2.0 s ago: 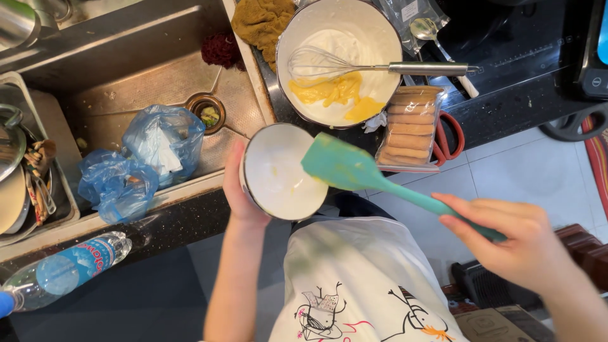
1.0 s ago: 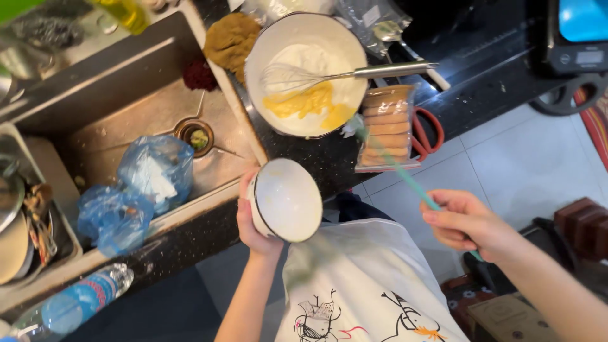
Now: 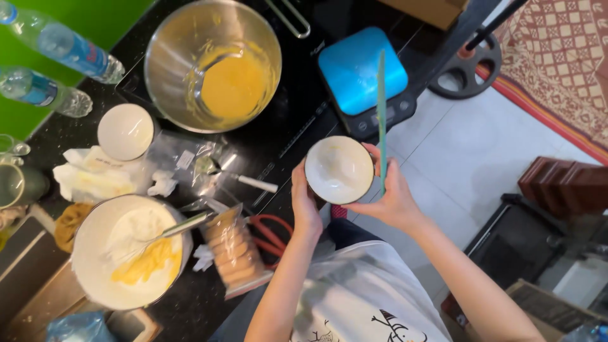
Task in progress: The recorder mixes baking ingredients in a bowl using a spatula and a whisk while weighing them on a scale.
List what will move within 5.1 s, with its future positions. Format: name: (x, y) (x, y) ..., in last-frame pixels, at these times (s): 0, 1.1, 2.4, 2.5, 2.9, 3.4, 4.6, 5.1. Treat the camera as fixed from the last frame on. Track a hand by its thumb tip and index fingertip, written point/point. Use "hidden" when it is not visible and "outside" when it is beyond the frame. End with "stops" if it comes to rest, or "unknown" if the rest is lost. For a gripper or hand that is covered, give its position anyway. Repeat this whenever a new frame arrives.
teal silicone spatula: (382, 119) (433, 33) (403, 45) (409, 44) (383, 91) (223, 226) (105, 293) (91, 297)
small white bowl with blue flower pattern: (339, 170) (256, 81) stops
blue and black kitchen scale: (367, 82) (367, 82) (352, 68) (358, 63) (345, 59) stops
left hand: (298, 169)/(309, 155) (317, 88)/(321, 83) (326, 72)/(310, 59) (339, 77)/(320, 64) (323, 193)/(321, 169) outside/(131, 327) (129, 322)/(147, 325) (120, 318)/(137, 324)
right hand: (344, 205)/(370, 163) (381, 123)/(423, 65) (374, 106)/(404, 63) (376, 103)/(407, 64) (378, 134)/(383, 130) (263, 256)/(256, 246) (192, 230)/(183, 218) (220, 230)/(206, 216)

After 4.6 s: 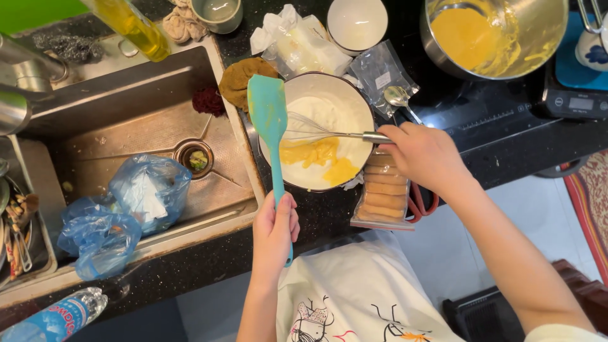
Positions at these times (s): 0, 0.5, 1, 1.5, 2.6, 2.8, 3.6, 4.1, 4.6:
teal silicone spatula: (275, 157) (255, 152) (262, 146) (264, 145) (267, 146) (267, 146) (268, 144) (265, 145) (261, 144)
metal whisk: (356, 136) (380, 133) (379, 144) (378, 147) (381, 151) (382, 149) (381, 153) (376, 163) (372, 161)
left hand: (286, 196)/(295, 208) (272, 187)/(279, 202) (289, 181)/(280, 193) (290, 180)/(283, 192) (289, 178)/(282, 190) stops
right hand: (382, 148)/(383, 131) (426, 163)/(427, 143) (418, 174)/(423, 161) (411, 178)/(414, 167) (415, 187)/(420, 175) (417, 186)/(423, 176) (415, 196)/(417, 185) (412, 195)/(406, 191) (409, 195)/(404, 187)

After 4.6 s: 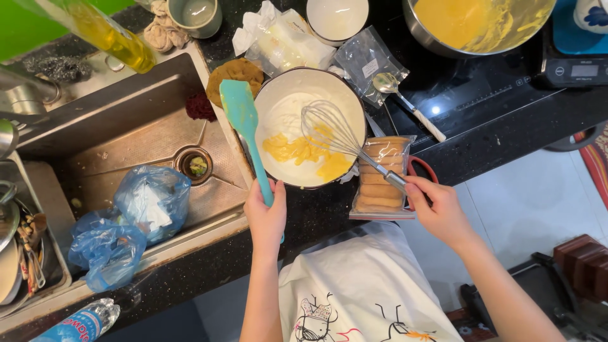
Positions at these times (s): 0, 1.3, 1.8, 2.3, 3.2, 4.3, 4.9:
teal silicone spatula: (253, 150) outside outside outside (586, 93) (402, 243) (358, 221)
metal whisk: (366, 157) outside outside outside outside hidden hidden
left hand: (280, 181)/(275, 193) outside/(607, 162) outside outside outside (311, 256)/(328, 245) (264, 274)/(282, 268)
right hand: (408, 188)/(403, 180) outside outside outside (597, 190)/(564, 170) (447, 278)/(438, 267) (372, 265)/(368, 256)

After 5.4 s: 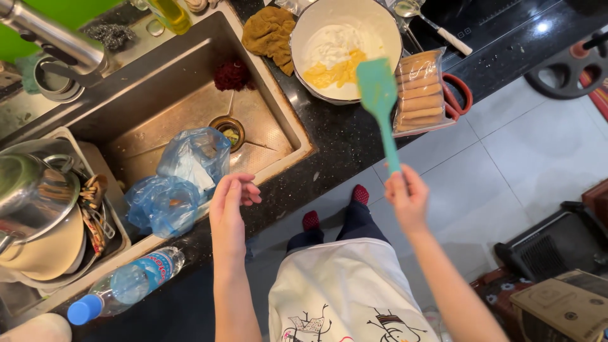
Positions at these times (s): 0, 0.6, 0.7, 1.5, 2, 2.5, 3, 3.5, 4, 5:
teal silicone spatula: (385, 123) (386, 66) (385, 55) (362, 62) (343, 32) (398, 49) (368, 53) (369, 45) (357, 48) (364, 44)
large white enamel mixing bowl: (346, 48) (346, 48) (346, 48) (346, 48) (346, 48) (334, 37) (334, 34) stops
left hand: (236, 182)/(252, 179) (293, 117)/(286, 104) (295, 114)/(288, 102) (284, 99)/(281, 91) (278, 94)/(280, 87) (285, 91)/(289, 86) stops
right hand: (395, 174)/(388, 168) (445, 71)/(418, 61) (438, 58)/(411, 47) (401, 57)/(387, 53) (378, 23)/(358, 26) (431, 27)/(429, 34) (402, 54)/(407, 56) (397, 52)/(397, 44) (404, 33)/(376, 35) (388, 42)/(402, 49)

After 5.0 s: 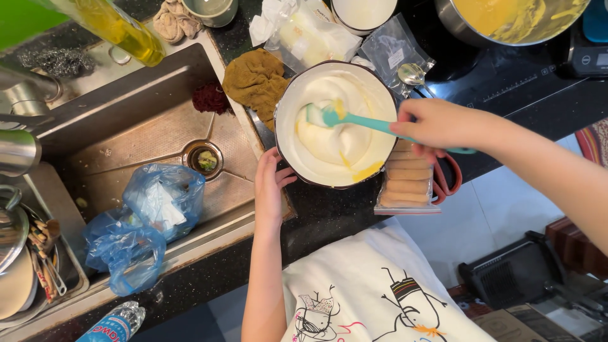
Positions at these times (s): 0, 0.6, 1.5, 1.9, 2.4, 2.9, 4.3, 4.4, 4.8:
teal silicone spatula: (366, 122) (366, 145) (348, 135) (393, 92) (344, 125) (386, 127) (380, 138) (384, 140) (369, 146)
large white enamel mixing bowl: (335, 123) (337, 125) (335, 126) (337, 127) (333, 124) (335, 127) (345, 129) stops
left hand: (270, 157)/(280, 147) (271, 158)/(282, 148) (271, 159)/(283, 150) (271, 160)/(283, 150) (271, 159)/(281, 150) (271, 161)/(281, 151) (281, 167)/(284, 156) (282, 167)/(285, 157) (292, 175)/(288, 158)
right hand: (392, 129)/(406, 135) (397, 155)/(388, 146) (396, 132)/(380, 126) (437, 96)/(437, 93) (365, 145)/(377, 146) (437, 141)/(444, 133) (411, 146)/(422, 161) (417, 142)/(434, 154) (420, 144)/(406, 137)

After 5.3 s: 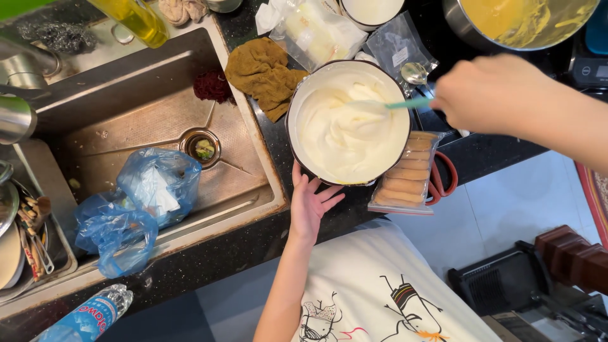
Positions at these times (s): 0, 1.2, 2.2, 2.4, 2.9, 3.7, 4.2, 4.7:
teal silicone spatula: (399, 105) (383, 139) (357, 92) (404, 100) (375, 133) (405, 117) (359, 127) (416, 122)
right hand: (443, 107)/(461, 107) (414, 147)/(414, 142) (398, 83)/(399, 76) (433, 89)/(456, 86) (403, 140)/(405, 143) (440, 134)/(444, 139) (390, 122)/(391, 114) (444, 125)/(452, 117)

